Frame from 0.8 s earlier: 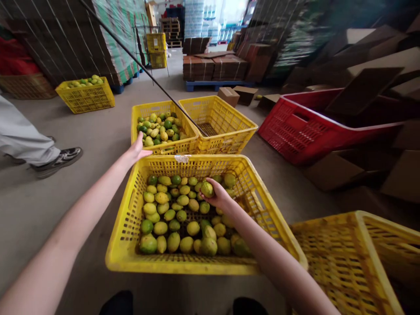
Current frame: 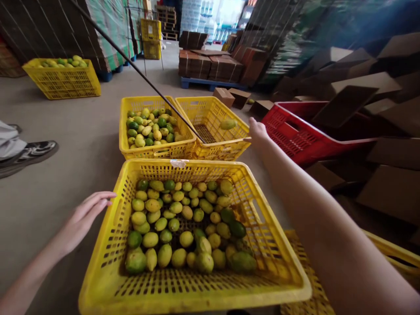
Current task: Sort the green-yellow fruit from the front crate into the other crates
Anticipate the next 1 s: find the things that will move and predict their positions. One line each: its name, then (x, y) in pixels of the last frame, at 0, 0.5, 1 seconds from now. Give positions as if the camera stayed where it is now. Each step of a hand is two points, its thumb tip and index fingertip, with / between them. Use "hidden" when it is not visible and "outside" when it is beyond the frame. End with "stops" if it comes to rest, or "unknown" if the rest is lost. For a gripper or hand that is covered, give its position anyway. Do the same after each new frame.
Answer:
left hand: (109, 197)/(116, 196) (171, 140)/(164, 147) (161, 145)/(156, 154)

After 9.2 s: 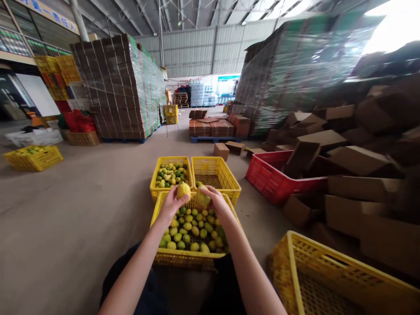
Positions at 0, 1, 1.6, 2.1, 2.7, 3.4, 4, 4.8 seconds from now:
large pear-shaped green lemon: (208, 195) (216, 201) (210, 201) (207, 197) (208, 198) stops
yellow lemon: (184, 192) (203, 197) (197, 197) (195, 193) (196, 196) stops
left hand: (190, 194)/(184, 186) (204, 199)/(200, 190) (192, 196)/(194, 192) (195, 192)/(195, 189) (194, 193)/(196, 193) (192, 194)/(193, 192) (197, 194)/(197, 194) (196, 195)/(196, 194)

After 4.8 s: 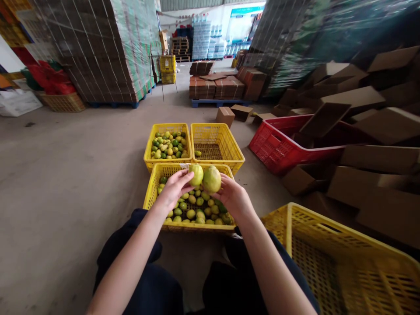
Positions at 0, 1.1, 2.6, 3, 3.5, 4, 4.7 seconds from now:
large pear-shaped green lemon: (212, 179) (211, 184) (212, 178) (216, 189) (215, 186) (215, 182) (238, 181)
yellow lemon: (196, 174) (193, 177) (195, 175) (187, 182) (185, 185) (189, 197) (183, 179)
left hand: (194, 173)/(194, 172) (192, 173)/(196, 175) (201, 182)/(192, 169) (186, 169)/(196, 170) (183, 173)/(187, 166) (193, 188)/(196, 185) (187, 171)/(187, 174)
right hand: (219, 177)/(214, 174) (217, 180)/(213, 179) (208, 186)/(221, 175) (220, 177)/(208, 174) (221, 176)/(215, 172) (224, 177)/(220, 172) (262, 180)/(253, 173)

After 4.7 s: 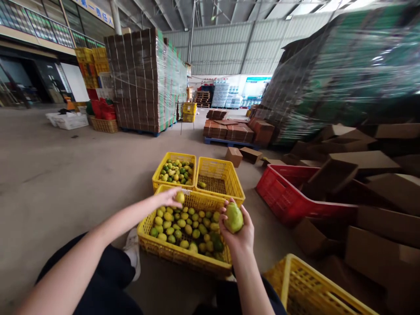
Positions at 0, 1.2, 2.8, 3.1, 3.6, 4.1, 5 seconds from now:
large pear-shaped green lemon: (234, 217) hidden (202, 184) stops
yellow lemon with dark spots: hidden hidden (179, 199) (169, 208) (162, 209) (153, 207) (160, 209)
left hand: (184, 191)/(184, 194) (156, 240)/(158, 236) (178, 194)/(176, 198) (168, 202)/(174, 200) (163, 198)/(168, 201) (154, 199)/(158, 201) (161, 201)/(164, 204)

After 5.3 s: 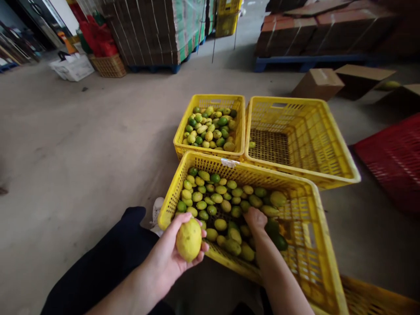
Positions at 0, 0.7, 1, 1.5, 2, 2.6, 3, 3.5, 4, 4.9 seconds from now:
yellow lemon with dark spots: (189, 239) (194, 232) (164, 254) (221, 216) (219, 246) (238, 312) outside (212, 227) (215, 232) (211, 222)
large elongated green lemon: hidden (242, 200) (261, 209) hidden outside outside outside (292, 274) (302, 273) (279, 253)
left hand: (189, 213)/(197, 221) (195, 205)/(204, 219) (169, 215)/(180, 234) (218, 189)/(240, 206) (228, 213)/(240, 232) (257, 264)/(268, 311) (263, 287)/outside (211, 201)/(212, 210) (212, 212)/(236, 207) (206, 207)/(219, 202)
right hand: (244, 214)/(246, 216) (242, 209)/(250, 211) (260, 222)/(269, 224) unknown

